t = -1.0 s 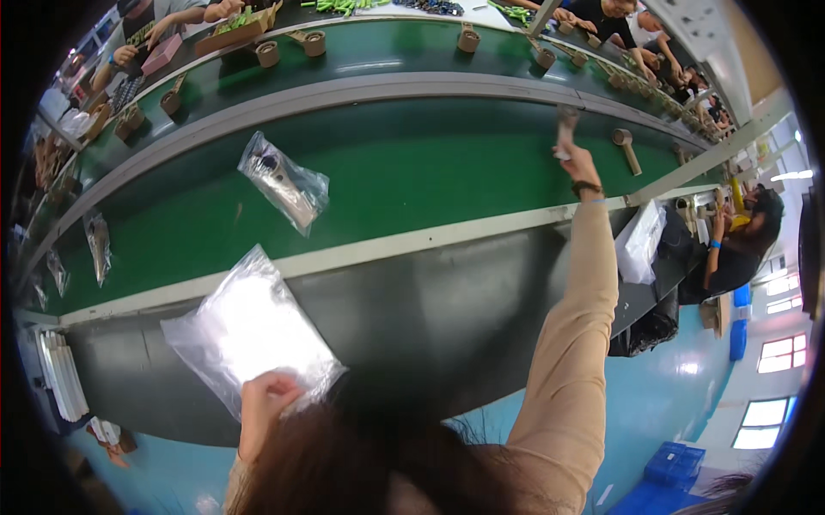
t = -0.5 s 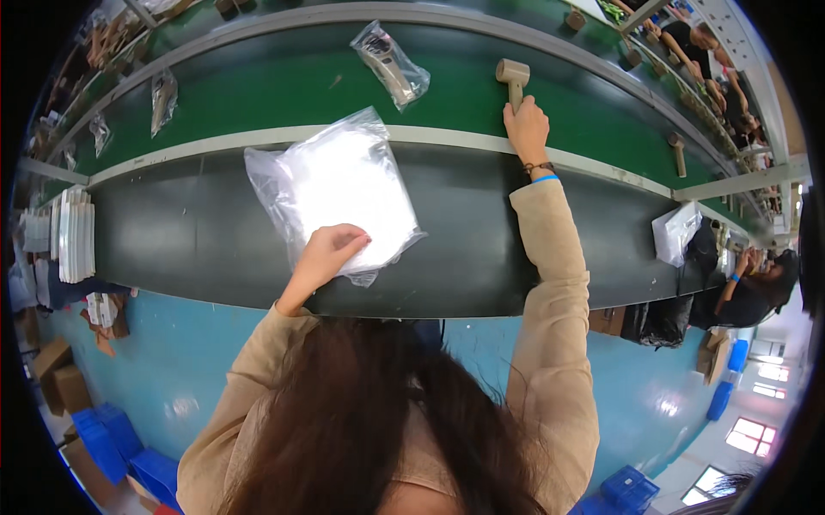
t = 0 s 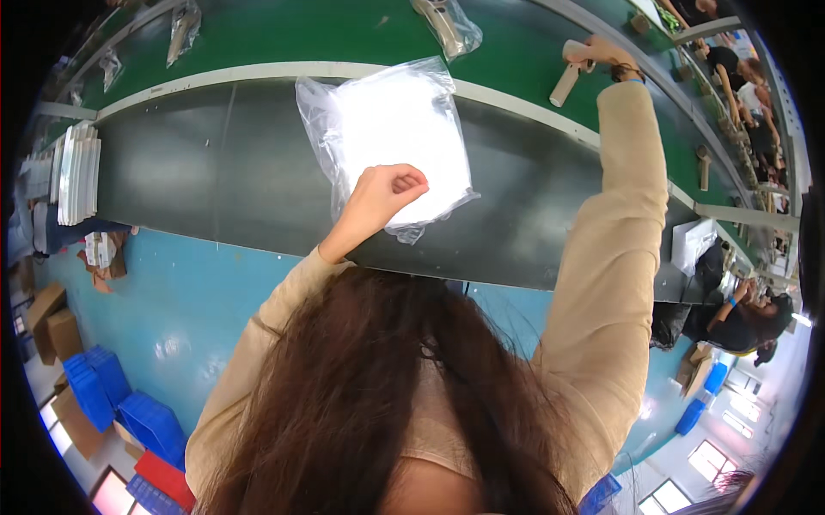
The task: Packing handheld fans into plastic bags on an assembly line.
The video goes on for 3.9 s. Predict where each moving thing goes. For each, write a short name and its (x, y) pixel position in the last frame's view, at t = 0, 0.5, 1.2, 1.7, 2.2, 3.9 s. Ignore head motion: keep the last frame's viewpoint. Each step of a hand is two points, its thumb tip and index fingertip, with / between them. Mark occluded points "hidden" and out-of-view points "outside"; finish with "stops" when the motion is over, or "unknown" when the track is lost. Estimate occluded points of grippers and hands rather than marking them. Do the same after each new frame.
beige handheld fan: (572, 64) (541, 199) (487, 229) (442, 190) (439, 135) (546, 49)
small clear plastic bag: (397, 139) (406, 136) (404, 133) (413, 149) (435, 149) (550, 57)
left hand: (427, 187)/(425, 184) (434, 191)/(433, 185) (426, 190)/(425, 182) (440, 172)/(441, 170) (416, 93)/(411, 87) (421, 199)/(423, 189)
right hand: (579, 62)/(586, 39) (585, 193)/(568, 171) (493, 256)/(528, 228) (426, 211)/(466, 177) (423, 149)/(453, 110) (590, 31)/(594, 25)

